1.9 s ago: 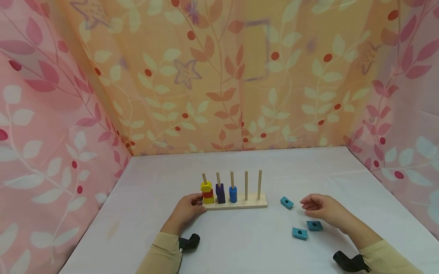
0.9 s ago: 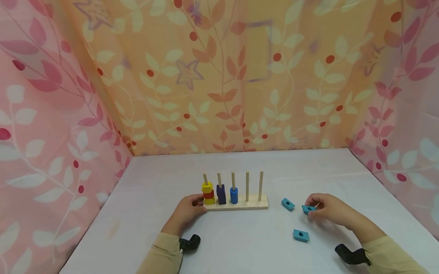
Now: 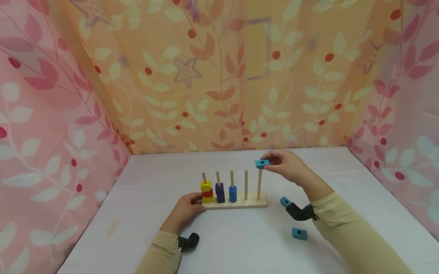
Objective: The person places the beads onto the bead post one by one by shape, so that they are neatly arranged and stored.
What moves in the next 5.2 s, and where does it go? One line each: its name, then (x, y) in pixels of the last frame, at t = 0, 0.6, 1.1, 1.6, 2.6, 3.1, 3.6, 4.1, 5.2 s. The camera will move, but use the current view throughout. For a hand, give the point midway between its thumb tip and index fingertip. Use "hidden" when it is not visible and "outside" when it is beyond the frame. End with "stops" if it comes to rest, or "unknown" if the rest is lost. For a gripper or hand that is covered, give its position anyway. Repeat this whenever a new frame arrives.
teal rectangular bead: (262, 164) (247, 166) (246, 170) (246, 176) (245, 194) (245, 197) stops
teal rectangular bead: (285, 201) (285, 201) (285, 201) (285, 201) (285, 201) (285, 201) (285, 201) (285, 202) (280, 172)
right hand: (262, 165) (248, 168) (246, 172) (247, 179) (248, 196) (249, 198) (269, 191) (285, 202) (278, 175)

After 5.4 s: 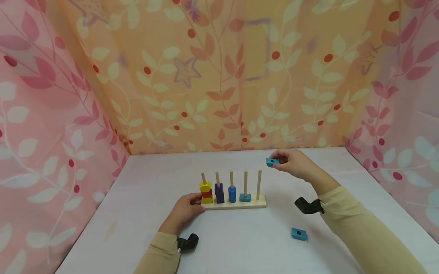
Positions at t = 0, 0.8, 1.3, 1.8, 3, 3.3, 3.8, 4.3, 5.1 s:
teal rectangular bead: (272, 162) (246, 166) (246, 169) (245, 182) (246, 194) stops
teal rectangular bead: (299, 234) (299, 234) (299, 234) (299, 234) (299, 234) (299, 234) (299, 232) (297, 215) (265, 163)
right hand: (271, 166) (246, 169) (246, 172) (247, 184) (276, 198) (293, 220) (299, 237) (296, 219) (264, 167)

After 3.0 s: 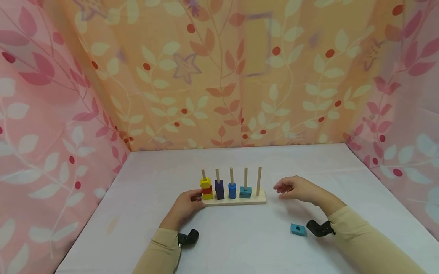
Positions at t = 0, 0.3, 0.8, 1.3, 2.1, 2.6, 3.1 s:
teal rectangular bead: (298, 229) (298, 229) (298, 229) (296, 212) (265, 160) (247, 163) (245, 168)
right hand: (276, 195) (292, 216) (298, 233) (295, 216) (264, 164) (246, 166) (245, 170)

